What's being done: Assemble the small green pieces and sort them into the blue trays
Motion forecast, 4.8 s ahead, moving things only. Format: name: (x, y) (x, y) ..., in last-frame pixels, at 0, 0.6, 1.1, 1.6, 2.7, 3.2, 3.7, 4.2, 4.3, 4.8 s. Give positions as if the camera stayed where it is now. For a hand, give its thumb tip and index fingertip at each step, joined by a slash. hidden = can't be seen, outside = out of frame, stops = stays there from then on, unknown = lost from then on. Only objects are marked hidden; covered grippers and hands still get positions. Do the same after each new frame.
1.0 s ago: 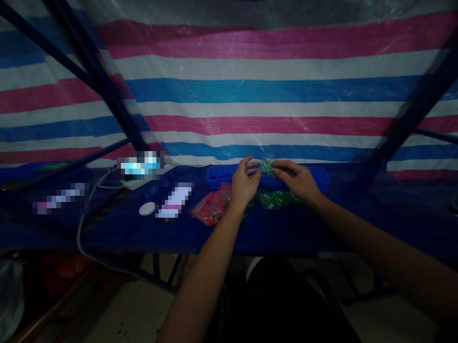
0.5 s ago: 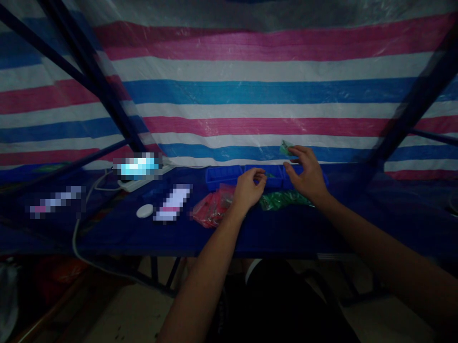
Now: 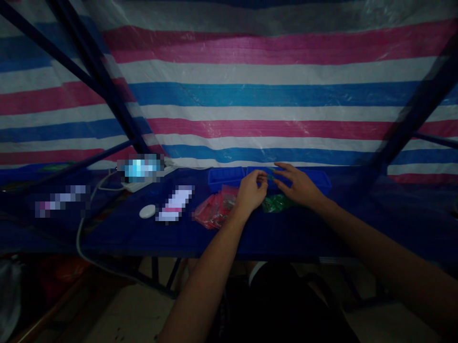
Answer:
left hand: (265, 182)/(269, 176) (263, 176)/(266, 172) (263, 172)/(264, 169) (258, 169)/(260, 168) (268, 174)/(270, 175) (267, 176)/(265, 167) (259, 175)/(260, 172) (266, 178)/(267, 174) (266, 177)/(266, 173) (268, 182)/(270, 174)
right hand: (277, 181)/(272, 171) (267, 197)/(262, 194) (258, 218)/(247, 214) (256, 214)/(251, 210) (272, 181)/(274, 177) (270, 181)/(271, 175) (275, 174)/(276, 171) (272, 179)/(272, 173) (272, 179)/(272, 173) (272, 183)/(272, 176)

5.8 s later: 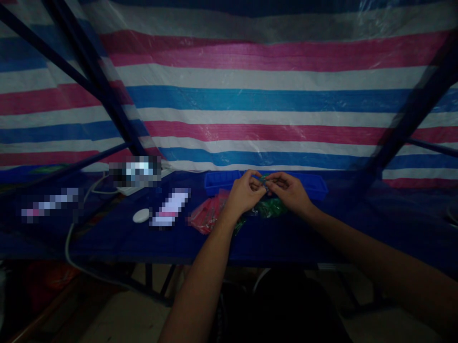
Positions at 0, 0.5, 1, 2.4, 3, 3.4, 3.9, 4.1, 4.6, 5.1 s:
left hand: (265, 189)/(264, 178) (264, 186)/(266, 182) (263, 182)/(267, 177) (264, 183)/(265, 181) (265, 185)/(264, 180) (263, 179)/(262, 173) (260, 180)/(261, 177) (263, 183)/(265, 180) (271, 189)/(269, 184) (265, 184)/(265, 182)

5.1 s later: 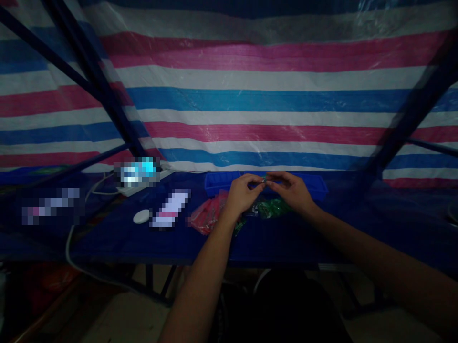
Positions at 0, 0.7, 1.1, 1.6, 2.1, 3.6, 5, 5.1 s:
small clear plastic packet: (266, 179) (287, 167) (292, 165) stops
left hand: (265, 184)/(265, 182) (276, 207)/(270, 197) (275, 210)/(272, 199) (271, 201)/(272, 198) (272, 198)/(272, 194) (271, 196)/(270, 194) (264, 201)/(268, 200) (264, 201)/(269, 201)
right hand: (269, 184)/(269, 176) (291, 168)/(286, 166) (296, 166)/(292, 164) (295, 168)/(291, 166) (295, 167)/(290, 166) (294, 169)/(290, 166) (293, 166)/(294, 162) (293, 166)/(294, 162)

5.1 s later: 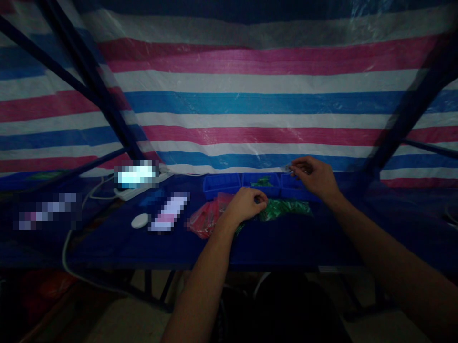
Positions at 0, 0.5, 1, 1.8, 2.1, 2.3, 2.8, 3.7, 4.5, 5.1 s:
left hand: (263, 204)/(268, 204) (271, 202)/(270, 200) (272, 200)/(274, 198) (268, 189)/(268, 180) (268, 191)/(270, 182) (264, 186)/(265, 178) (267, 187)/(264, 177) (265, 185)/(263, 173) (265, 186)/(264, 177) (274, 192)/(272, 179)
right hand: (292, 168)/(293, 164) (296, 169)/(297, 166) (284, 179)/(284, 179) (271, 186)/(275, 181) (274, 178)/(272, 182) (271, 183)/(271, 178) (273, 182)/(276, 180) (272, 185)/(272, 182) (271, 185)/(271, 178) (274, 181)/(272, 183)

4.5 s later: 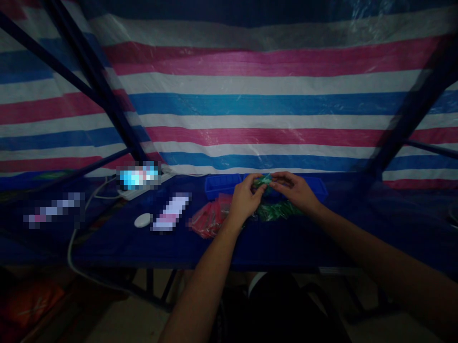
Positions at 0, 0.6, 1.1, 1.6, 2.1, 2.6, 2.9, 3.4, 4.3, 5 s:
small green plastic packet: (265, 180) (268, 179) (267, 180) (274, 177) (281, 175) (282, 173) (282, 174) (289, 167) hidden hidden
left hand: (266, 187)/(265, 178) (275, 193)/(273, 180) (267, 186)/(266, 177) (274, 198)/(271, 191) (279, 211)/(275, 203) (279, 216)/(276, 203) (278, 213)/(276, 202) (278, 214)/(277, 204) (271, 209)/(276, 202) (268, 188)/(265, 174)
right hand: (272, 185)/(272, 179) (275, 182)/(273, 183) (272, 187)/(272, 176) (277, 180)/(280, 176) (282, 178)/(284, 172) (283, 176)/(285, 170) (284, 176)/(285, 169) (291, 170)/(291, 164) (274, 187)/(268, 185) (272, 189)/(271, 182)

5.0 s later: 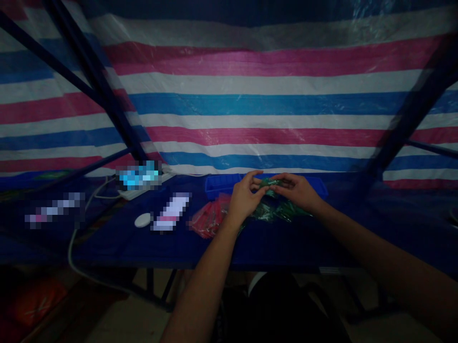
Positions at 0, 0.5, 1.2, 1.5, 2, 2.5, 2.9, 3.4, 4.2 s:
right hand: (273, 189)/(272, 182) (275, 182)/(276, 175) (278, 179)/(270, 182) (275, 182)/(276, 176) (276, 182)/(280, 178) (275, 181)/(273, 179) (272, 187)/(273, 179) stops

